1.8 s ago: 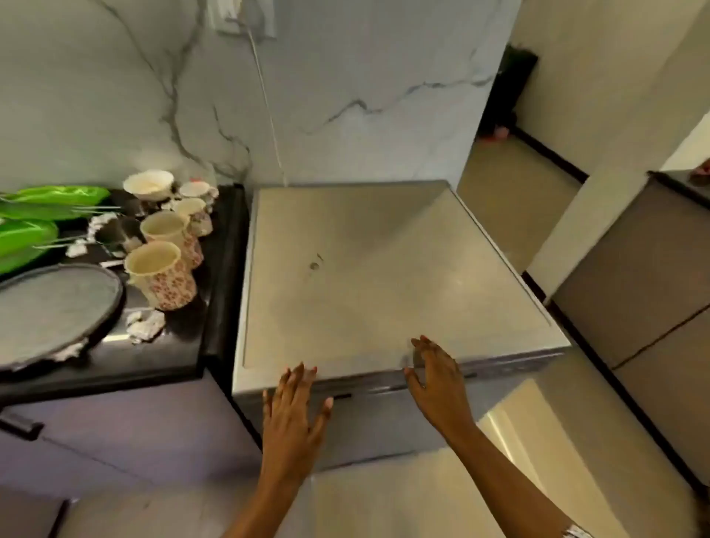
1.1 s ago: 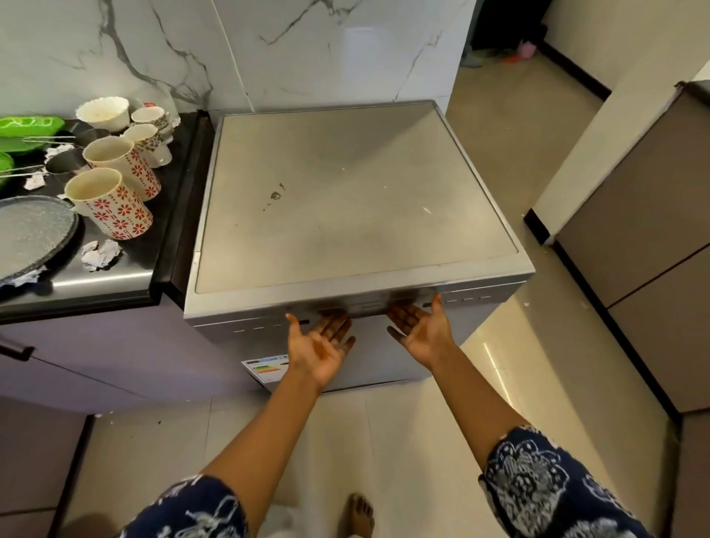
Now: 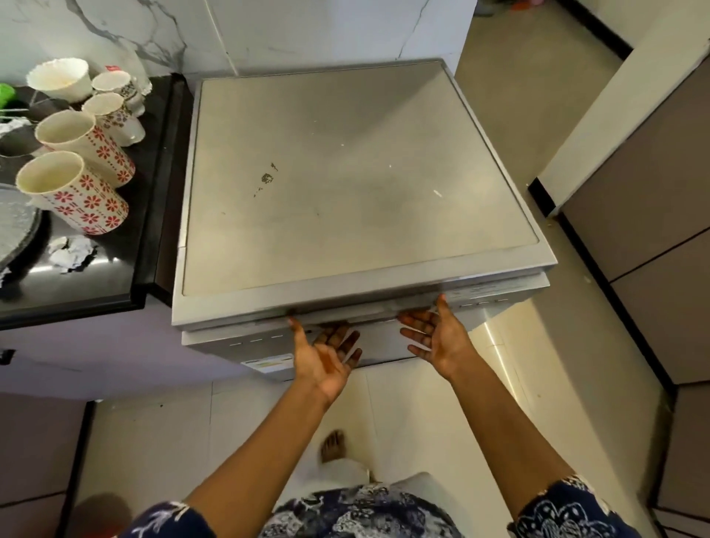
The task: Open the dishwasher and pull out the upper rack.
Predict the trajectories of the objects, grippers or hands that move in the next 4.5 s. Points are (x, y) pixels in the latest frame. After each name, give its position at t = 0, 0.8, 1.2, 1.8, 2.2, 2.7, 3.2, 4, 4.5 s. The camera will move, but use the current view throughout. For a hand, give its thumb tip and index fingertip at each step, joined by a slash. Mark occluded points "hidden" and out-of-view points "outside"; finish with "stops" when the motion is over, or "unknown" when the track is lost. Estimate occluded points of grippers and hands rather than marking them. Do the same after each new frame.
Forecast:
stainless steel dishwasher door: (375, 338) (377, 369) (384, 409) (384, 479) (375, 465) (371, 446) (369, 437) (377, 460) (377, 460)
left hand: (296, 316)/(341, 318) (367, 368)/(332, 326) (378, 449)/(341, 397) outside outside outside outside (354, 359)/(341, 331) (347, 322)/(328, 305)
right hand: (436, 295)/(406, 312) (416, 366)/(421, 327) (424, 444)/(420, 378) outside outside outside outside (405, 352)/(411, 320) (380, 306)/(384, 297)

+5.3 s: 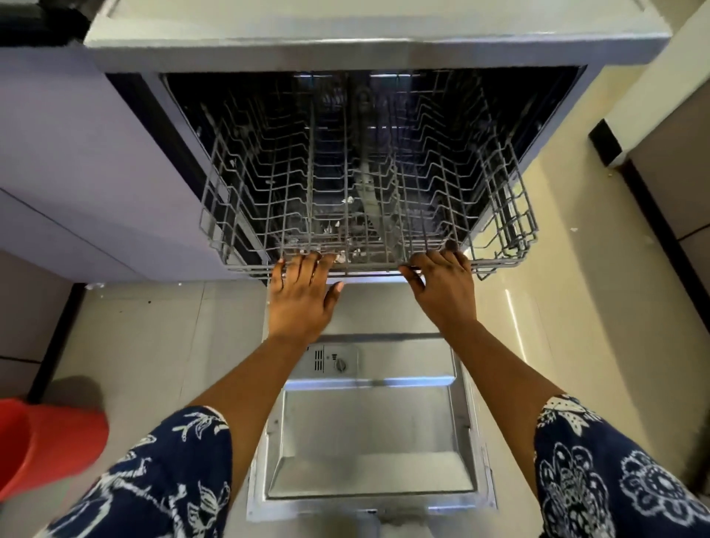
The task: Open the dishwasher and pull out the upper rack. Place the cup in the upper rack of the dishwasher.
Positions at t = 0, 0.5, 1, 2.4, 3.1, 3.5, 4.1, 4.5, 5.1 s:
grey wire upper dishwasher rack: (366, 183) (369, 210) (369, 215) (376, 243) (404, 244) stops
left hand: (336, 282)/(321, 261) (331, 320)/(328, 313) (321, 317)/(324, 310) (354, 403)/(338, 360) outside outside outside outside outside
right hand: (405, 266)/(413, 269) (417, 313)/(425, 318) (416, 310)/(427, 313) (432, 389)/(436, 347) outside outside outside outside outside

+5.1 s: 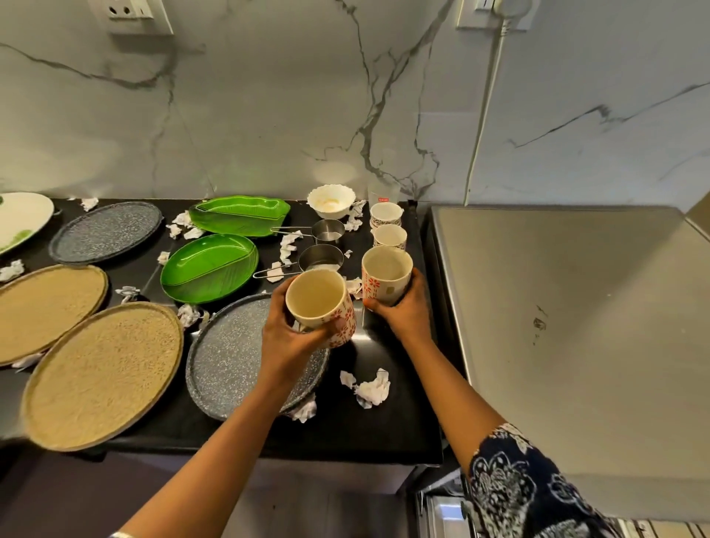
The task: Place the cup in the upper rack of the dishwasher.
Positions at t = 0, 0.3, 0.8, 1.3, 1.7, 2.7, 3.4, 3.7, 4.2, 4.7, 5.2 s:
cream mug with red flowers: (322, 307) (302, 316) outside outside outside outside outside outside outside outside outside
cream mug with red flowers: (386, 276) (394, 281) outside outside outside outside outside outside outside stops
left hand: (344, 326)/(308, 281) (326, 333)/(283, 285) outside/(288, 514) outside outside outside outside outside outside outside outside
right hand: (362, 302)/(402, 269) (367, 304)/(411, 269) outside/(510, 520) outside outside outside outside outside outside outside outside/(592, 534)

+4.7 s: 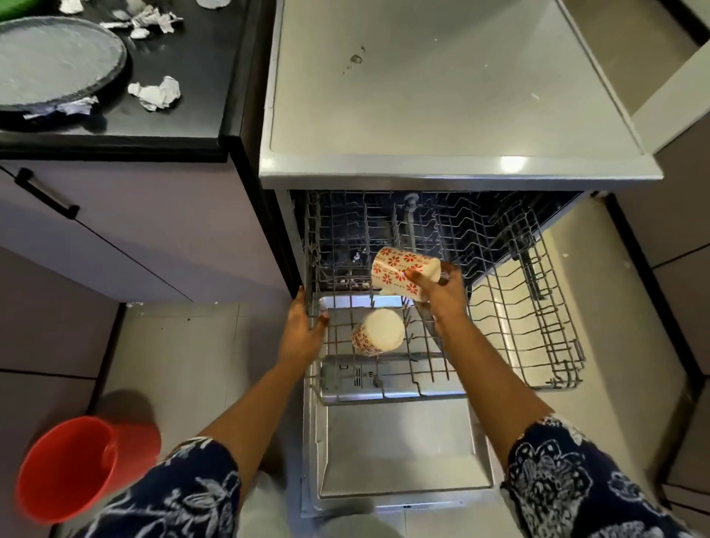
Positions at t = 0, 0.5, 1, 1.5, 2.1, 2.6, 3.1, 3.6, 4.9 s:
cream mug with red flowers: (404, 274) (376, 278) (373, 274) (370, 275) (368, 268) (371, 280) (361, 283) (361, 284) hidden
left hand: (332, 309)/(305, 288) (320, 303)/(303, 279) (318, 303)/(301, 280) (315, 302)/(300, 280) (315, 304)/(300, 282) (314, 303)/(299, 280) (316, 304)/(299, 281) (316, 303)/(300, 280) (83, 47)/(98, 43)
right hand: (407, 273)/(434, 264) (368, 284)/(393, 252) (360, 277)/(385, 244) (356, 277)/(381, 239) (361, 277)/(376, 237) (371, 296)/(380, 256) (368, 301)/(362, 255) (372, 299)/(364, 254) (169, 71)/(192, 69)

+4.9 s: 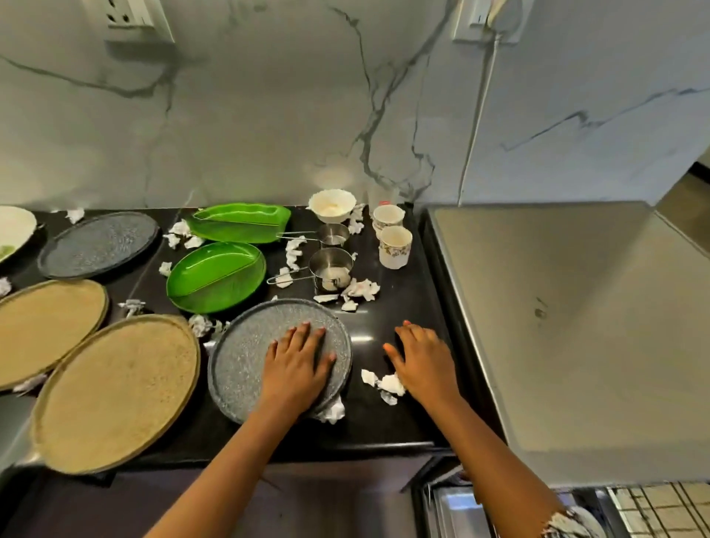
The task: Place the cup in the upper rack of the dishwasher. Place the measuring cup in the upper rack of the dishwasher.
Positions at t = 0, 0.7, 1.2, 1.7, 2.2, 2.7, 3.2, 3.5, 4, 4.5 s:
larger steel measuring cup: (332, 268) (330, 265) (271, 226) (207, 211) (241, 225) outside outside outside outside outside
smaller steel measuring cup: (333, 235) (333, 235) (333, 235) (332, 237) (341, 233) outside outside outside outside outside
left hand: (333, 351)/(321, 324) (305, 280)/(302, 284) (242, 256)/(255, 253) (191, 241)/(202, 237) (225, 263)/(239, 256) outside outside outside outside outside
right hand: (388, 350)/(398, 339) (366, 262)/(368, 258) (332, 257)/(329, 259) (291, 231)/(283, 232) (310, 269)/(296, 264) outside outside outside outside outside

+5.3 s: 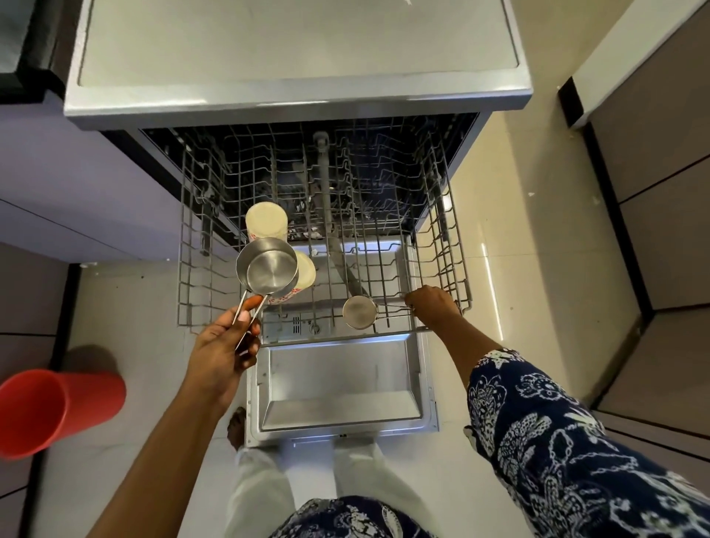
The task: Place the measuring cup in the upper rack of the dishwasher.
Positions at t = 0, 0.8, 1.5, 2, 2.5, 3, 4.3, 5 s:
cream mug with red flowers: (298, 276) (289, 278) (265, 269) (260, 277) stops
larger steel measuring cup: (267, 267) (129, 281) (114, 256) (111, 267) (122, 262) (134, 260) (320, 278) (361, 259)
left hand: (249, 313)/(264, 297) (117, 334)/(133, 314) (89, 306)/(108, 293) (82, 311)/(102, 303) (93, 307)/(113, 297) (104, 304)/(122, 293) (280, 320)/(293, 316) (298, 346)/(294, 324)
right hand: (418, 309)/(410, 300) (272, 285)/(310, 253) (248, 293)/(273, 250) (243, 296)/(274, 253) (240, 304)/(275, 244) (247, 301)/(285, 252) (337, 279)/(320, 268) (356, 281)/(362, 230)

